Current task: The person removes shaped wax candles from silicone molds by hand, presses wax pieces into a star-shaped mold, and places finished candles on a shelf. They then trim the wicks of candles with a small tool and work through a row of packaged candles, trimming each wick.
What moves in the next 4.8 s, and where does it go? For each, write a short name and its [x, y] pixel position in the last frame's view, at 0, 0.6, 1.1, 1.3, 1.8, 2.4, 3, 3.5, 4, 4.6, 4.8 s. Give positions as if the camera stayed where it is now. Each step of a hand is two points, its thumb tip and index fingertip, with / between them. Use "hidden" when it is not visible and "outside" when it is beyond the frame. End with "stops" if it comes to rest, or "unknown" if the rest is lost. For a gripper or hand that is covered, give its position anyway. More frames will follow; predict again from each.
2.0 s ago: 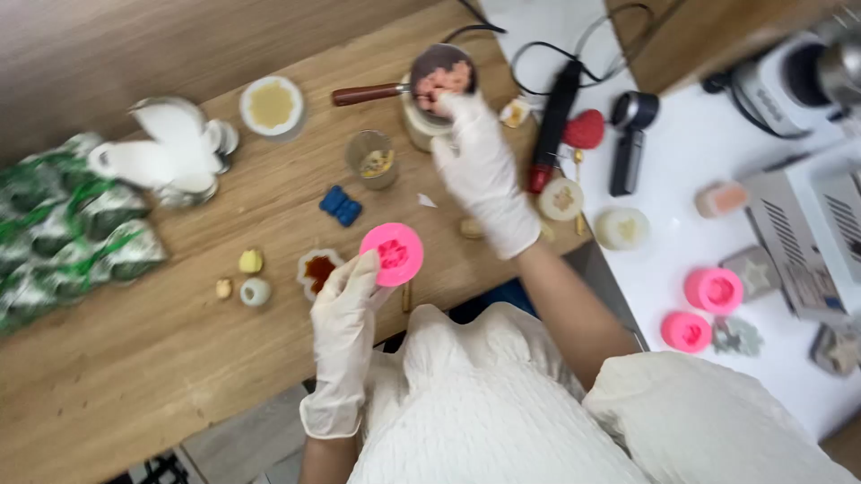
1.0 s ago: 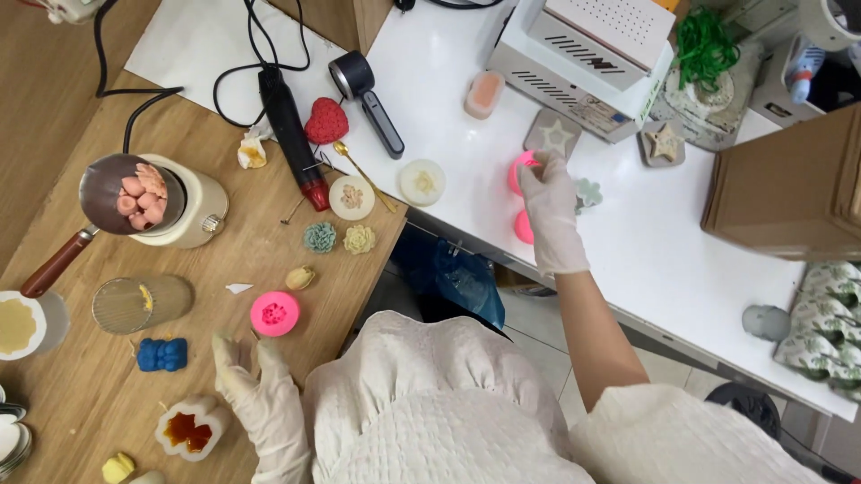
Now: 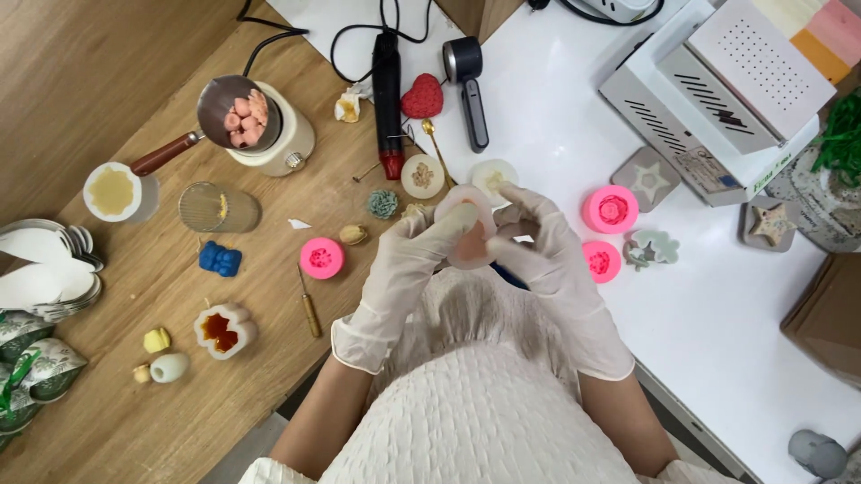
translucent oval silicone bear mold: [465, 227] [371, 253] [387, 259] [387, 259] [395, 257] [398, 241] [414, 241] [420, 246] [430, 241] [402, 206] [397, 210]
peach bear-shaped wax candle: [468, 238] [357, 260] [369, 267] [369, 269] [372, 269] [366, 268] [372, 278] [373, 292] [385, 289] [377, 244] [369, 242]
left hand: [457, 215]/[462, 213] [311, 250]/[342, 237] [315, 254]/[339, 246] [315, 252]/[341, 248] [317, 255]/[344, 236] [311, 229]/[346, 247] [307, 228]/[343, 250] [308, 238]/[350, 219] [321, 238]/[352, 252] [319, 213]/[351, 228] [306, 221]/[340, 224]
right hand: [490, 244]/[501, 191] [354, 233]/[343, 233] [388, 233]/[367, 238] [383, 236]/[362, 234] [386, 236]/[362, 232] [365, 251]/[376, 232] [401, 247]/[383, 244] [401, 254]/[372, 253] [420, 237]/[387, 245] [352, 249]/[380, 210] [343, 265]/[359, 228]

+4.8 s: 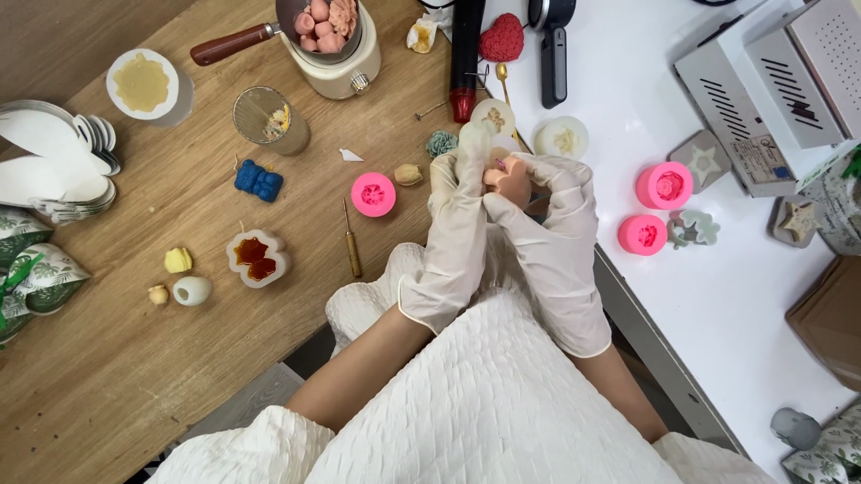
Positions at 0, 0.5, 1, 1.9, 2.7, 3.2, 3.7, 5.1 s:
translucent oval silicone bear mold: [495, 156] [517, 165] [600, 189] hidden [599, 160] stops
peach bear-shaped wax candle: [509, 181] [568, 197] [659, 221] [657, 211] [579, 222] [540, 232] [591, 252] [641, 106]
gray square silicone star mold: [701, 160] [701, 160] [701, 160] [701, 160] [701, 160] [701, 160] [701, 160] [851, 136]
pale green wax star with blue flecks: [702, 160] [702, 160] [702, 160] [702, 160] [702, 160] [702, 160] [702, 160] [850, 136]
left hand: [464, 147]/[483, 158] [543, 164]/[519, 150] [663, 161]/[639, 156] outside/[796, 185] [695, 164]/[687, 185] [616, 192]/[607, 200] [720, 203]/[715, 201] [794, 119]/[781, 112]
right hand: [489, 201]/[516, 163] [579, 205]/[617, 174] [820, 201]/[783, 194] [823, 191]/[785, 186] [666, 199]/[632, 181] [616, 214]/[600, 211] [701, 234]/[683, 238] outside

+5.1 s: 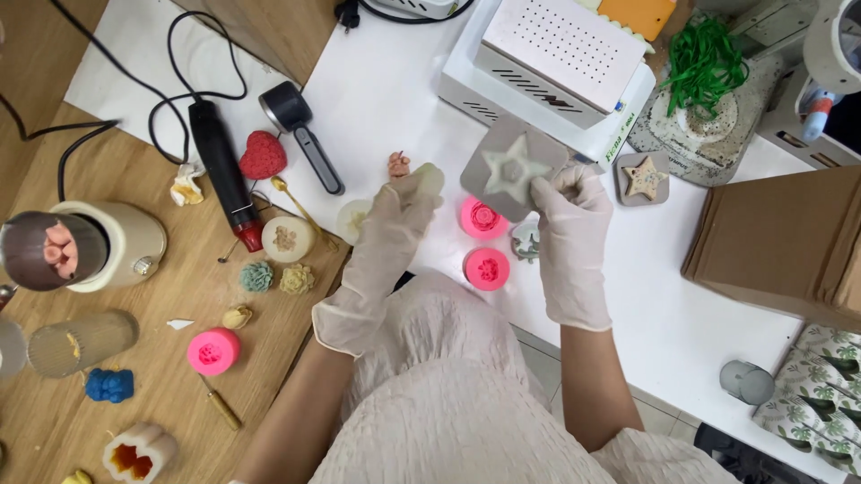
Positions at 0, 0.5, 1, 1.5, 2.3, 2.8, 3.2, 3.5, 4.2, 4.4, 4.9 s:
gray square silicone star mold: [514, 168] [375, 295] [323, 338] [306, 355] [338, 342] [323, 343] [330, 349] [342, 338] [315, 387] [321, 403] [329, 429]
pale green wax star with blue flecks: [513, 169] [375, 297] [321, 340] [310, 362] [339, 341] [320, 342] [322, 353] [321, 343] [291, 398] [293, 416] [303, 434]
left hand: [424, 200]/[425, 187] [291, 335]/[313, 316] [161, 397]/[216, 370] [112, 448]/[167, 422] [202, 391]/[222, 380] [195, 377]/[227, 364] [203, 379]/[224, 344] [135, 387]/[167, 357] outside/[225, 435] outside/[216, 466] outside
right hand: [537, 182]/[552, 191] [358, 330]/[352, 323] [253, 410]/[261, 374] [242, 436]/[248, 392] [271, 408]/[268, 372] [219, 431]/[212, 393] [204, 442]/[205, 395] [247, 413]/[251, 380] [216, 472]/[215, 444] outside/[208, 460] outside

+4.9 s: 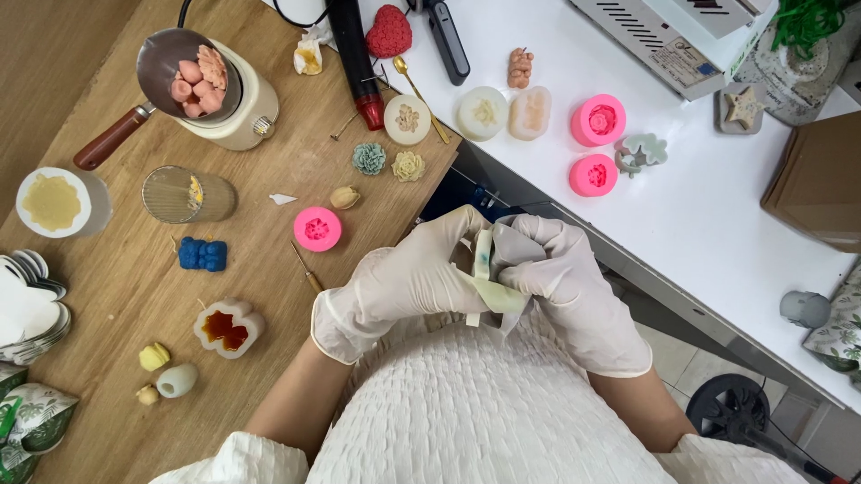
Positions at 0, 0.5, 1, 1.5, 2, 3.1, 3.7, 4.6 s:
gray square silicone star mold: [511, 269] [520, 275] [600, 259] [655, 232] [729, 231] [846, 158] [694, 136] [720, 130]
pale green wax star with blue flecks: [480, 273] [485, 280] [444, 237] [473, 214] [537, 192] [687, 132] [539, 112] [564, 91]
left hand: [512, 305]/[496, 253] [527, 318]/[509, 262] [449, 259]/[496, 171] [430, 166]/[528, 144] [545, 153]/[572, 153] [745, 104]/[739, 94] [569, 87]/[562, 77] [611, 72]/[580, 23]
right hand: [510, 281]/[491, 246] [524, 293]/[499, 266] [626, 257]/[586, 205] [707, 224]/[647, 181] [768, 224]/[721, 184] [839, 182]/[848, 150] [717, 133]/[664, 107] [756, 118]/[689, 79]

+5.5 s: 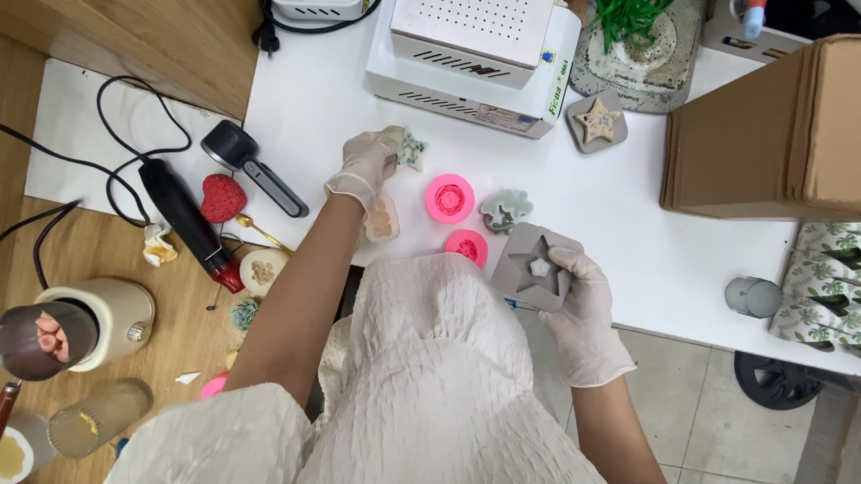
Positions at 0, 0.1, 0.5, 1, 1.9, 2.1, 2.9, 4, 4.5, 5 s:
gray square silicone star mold: [538, 266] [518, 258] [421, 258] [227, 362] outside outside outside outside outside outside
pale green wax star with blue flecks: [408, 151] [402, 150] [381, 140] stops
left hand: [396, 129]/[394, 130] [392, 142]/[390, 142] [357, 261]/[371, 237] [209, 389]/[221, 364] outside outside outside outside outside outside
right hand: [557, 257]/[545, 239] [538, 248]/[528, 233] [444, 233]/[430, 223] [241, 362]/[229, 304] outside outside outside outside outside outside

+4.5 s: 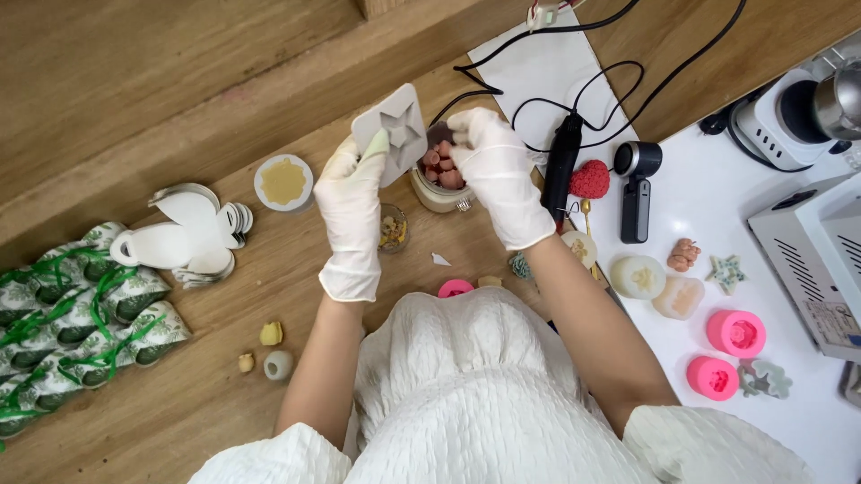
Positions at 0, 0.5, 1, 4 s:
gray square silicone star mold: [391, 134] [343, 310] [402, 305] hidden
left hand: [382, 141]/[383, 123] [326, 308]/[329, 296] [402, 301]/[390, 283] [343, 275]/[347, 247]
right hand: [457, 150]/[454, 127] [500, 231]/[499, 210] [579, 328]/[580, 316] unknown

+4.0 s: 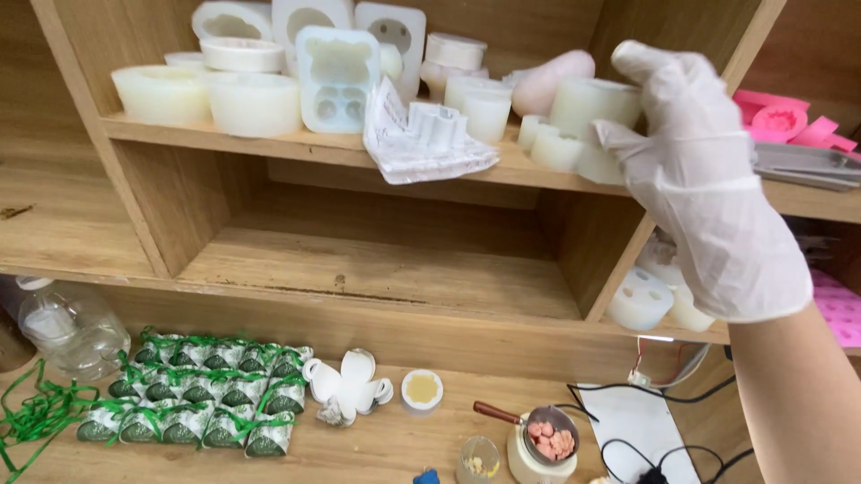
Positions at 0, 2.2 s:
right hand: [601, 117]/[625, 55] outside

